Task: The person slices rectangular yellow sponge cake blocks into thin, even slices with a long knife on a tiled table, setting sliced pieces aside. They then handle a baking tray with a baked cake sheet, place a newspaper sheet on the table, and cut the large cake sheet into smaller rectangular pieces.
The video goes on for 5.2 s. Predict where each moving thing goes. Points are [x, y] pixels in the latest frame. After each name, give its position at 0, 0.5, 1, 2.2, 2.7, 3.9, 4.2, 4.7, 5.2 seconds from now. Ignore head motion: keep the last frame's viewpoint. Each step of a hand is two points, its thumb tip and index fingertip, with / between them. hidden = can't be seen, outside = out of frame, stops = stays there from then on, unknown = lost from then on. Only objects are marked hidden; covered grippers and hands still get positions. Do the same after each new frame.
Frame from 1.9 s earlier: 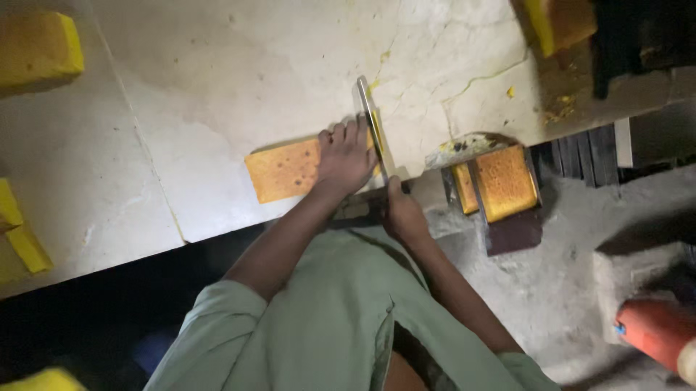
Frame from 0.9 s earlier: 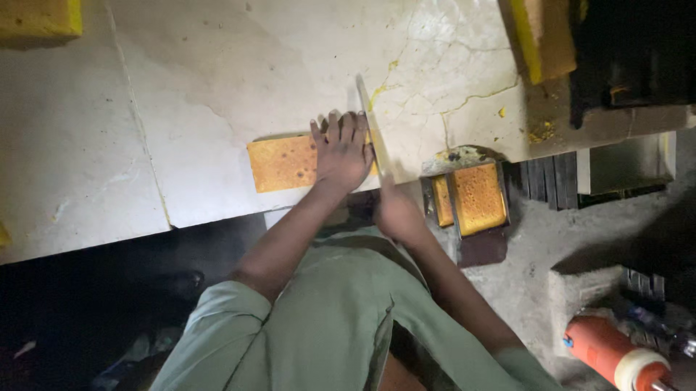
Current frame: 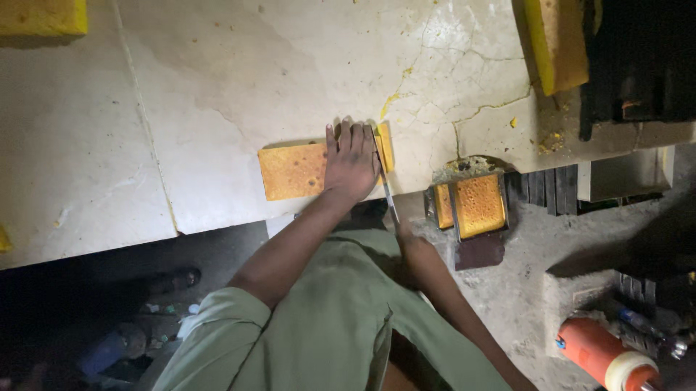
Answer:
long knife: [387, 187] [379, 172] [364, 124] [363, 153] [366, 191] [354, 176] [349, 159] [359, 200] [328, 130]
left hand: [375, 158]/[364, 126] [369, 157]/[359, 124] [364, 154]/[354, 120] [356, 157]/[344, 123] [351, 159]/[340, 125] [341, 158]/[329, 124] [340, 157]/[327, 124] [335, 158]/[322, 123] [329, 156]/[315, 122]
right hand: [388, 260]/[401, 221] [371, 240]/[389, 193] [367, 194]/[379, 168] [371, 219]/[378, 176] [371, 259]/[379, 218] [359, 249]/[373, 212] [351, 225]/[359, 199] [359, 259]/[366, 229] [334, 205]/[341, 171]

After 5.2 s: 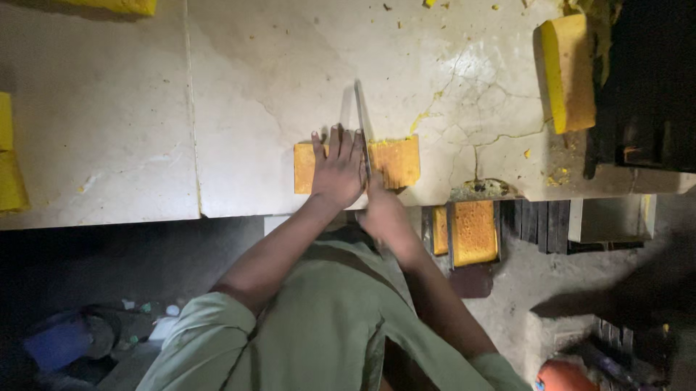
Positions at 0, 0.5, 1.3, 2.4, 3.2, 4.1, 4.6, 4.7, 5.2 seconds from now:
long knife: [365, 141] [367, 154] [359, 144] [358, 207] [348, 197] [342, 194] [334, 136] [338, 166] [335, 152]
left hand: [363, 165]/[355, 132] [360, 163]/[351, 131] [356, 163]/[345, 130] [344, 168]/[337, 135] [339, 171]/[332, 135] [332, 167]/[327, 132] [333, 165]/[326, 132] [332, 168]/[327, 135] [327, 168]/[323, 134]
right hand: [360, 212]/[372, 181] [363, 225]/[375, 198] [355, 211]/[369, 178] [357, 277]/[369, 243] [354, 243]/[362, 250] [345, 264]/[355, 231] [332, 208]/[344, 173] [331, 242]/[343, 207] [330, 226]/[350, 189]

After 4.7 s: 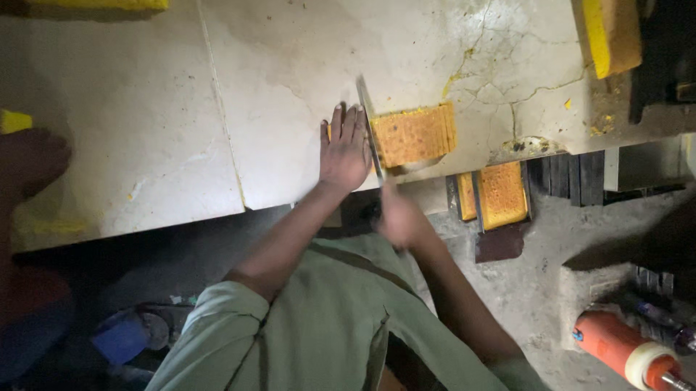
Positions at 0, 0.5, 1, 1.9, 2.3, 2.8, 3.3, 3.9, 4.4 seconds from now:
long knife: [373, 141] [367, 127] [378, 182] [373, 181] [350, 108] [360, 173] [351, 142] [344, 105] [352, 170]
left hand: [367, 144]/[359, 110] [362, 145]/[354, 109] [361, 144]/[351, 109] [355, 144]/[345, 109] [348, 141]/[339, 104] [349, 144]/[338, 107] [343, 141]/[334, 104] [337, 140]/[329, 104] [337, 145]/[329, 109]
right hand: [375, 219]/[383, 183] [371, 204]/[387, 164] [386, 257]/[393, 216] [386, 253]/[392, 215] [361, 182]/[368, 150] [360, 237]/[371, 197] [358, 216]/[366, 173] [348, 187]/[363, 155] [358, 248]/[365, 212]

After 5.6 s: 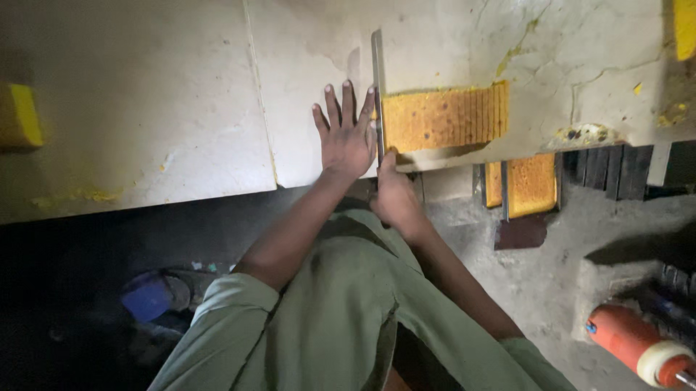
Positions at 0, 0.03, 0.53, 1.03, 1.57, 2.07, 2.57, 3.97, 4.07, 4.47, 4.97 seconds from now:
long knife: [380, 105] [380, 111] [379, 140] [421, 100] [525, 38] [415, 8] outside outside outside [582, 148] [604, 166]
yellow sponge cake block with dark spots: [440, 119] [440, 119] [440, 119] [440, 112] [440, 112] [358, 121] [231, 53] outside stops
yellow sponge cake block: [685, 24] [685, 24] [685, 24] [685, 24] [685, 24] [685, 24] [685, 24] [685, 24] [685, 24] [685, 24] outside
thin yellow cake end slice: hidden hidden [373, 121] [352, 105] outside outside outside hidden hidden hidden hidden
left hand: [373, 129]/[368, 92] [373, 129]/[369, 91] [372, 127]/[367, 89] [363, 116]/[333, 89] [435, 27]/outside [364, 128]/[337, 97] [237, 84]/[183, 44] [368, 128]/[331, 111] [422, 128]/[392, 104] [545, 68]/[558, 31] [666, 37]/[660, 34]
right hand: [375, 195]/[389, 160] [379, 193]/[387, 172] [370, 215]/[384, 182] [410, 185]/[422, 161] [503, 92]/[513, 82] unknown

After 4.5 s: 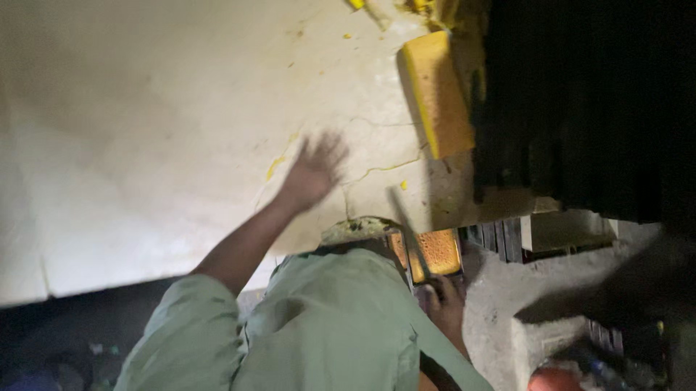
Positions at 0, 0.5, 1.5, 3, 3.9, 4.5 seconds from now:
long knife: [411, 241] [440, 256] [397, 226] [276, 228] [316, 255] [266, 208]
yellow sponge cake block: [438, 96] [437, 92] [212, 173] [201, 233] [197, 232] [192, 234]
left hand: [344, 175]/[348, 145] [453, 145]/[450, 142] [297, 234]/[299, 200] [269, 223]/[258, 188] [250, 201]/[245, 172] [259, 220]/[249, 188]
right hand: [428, 286]/[434, 275] [430, 295]/[435, 296] [392, 275]/[401, 255] [283, 288]/[290, 278] [308, 313]/[320, 296] [272, 282]/[279, 258]

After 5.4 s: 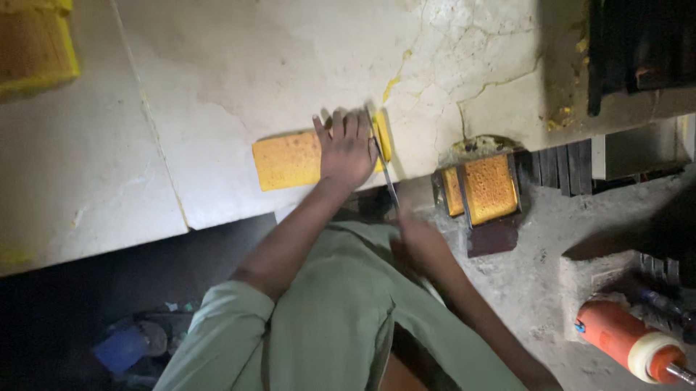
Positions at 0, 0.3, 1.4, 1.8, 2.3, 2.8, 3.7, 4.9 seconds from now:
long knife: [384, 168] [374, 142] [361, 106] [368, 149] [375, 176] [348, 103] [350, 137] [345, 119]
left hand: [372, 144]/[360, 112] [371, 144]/[358, 109] [361, 142]/[349, 107] [363, 143]/[349, 109] [359, 144]/[345, 110] [353, 141]/[338, 106] [348, 145]/[334, 110] [342, 144]/[325, 110]
right hand: [391, 236]/[403, 203] [382, 202]/[389, 180] [368, 185]/[378, 161] [378, 212]/[383, 182] [382, 245]/[394, 204] [363, 181]/[372, 147] [362, 210]/[370, 176] [354, 195]/[366, 159]

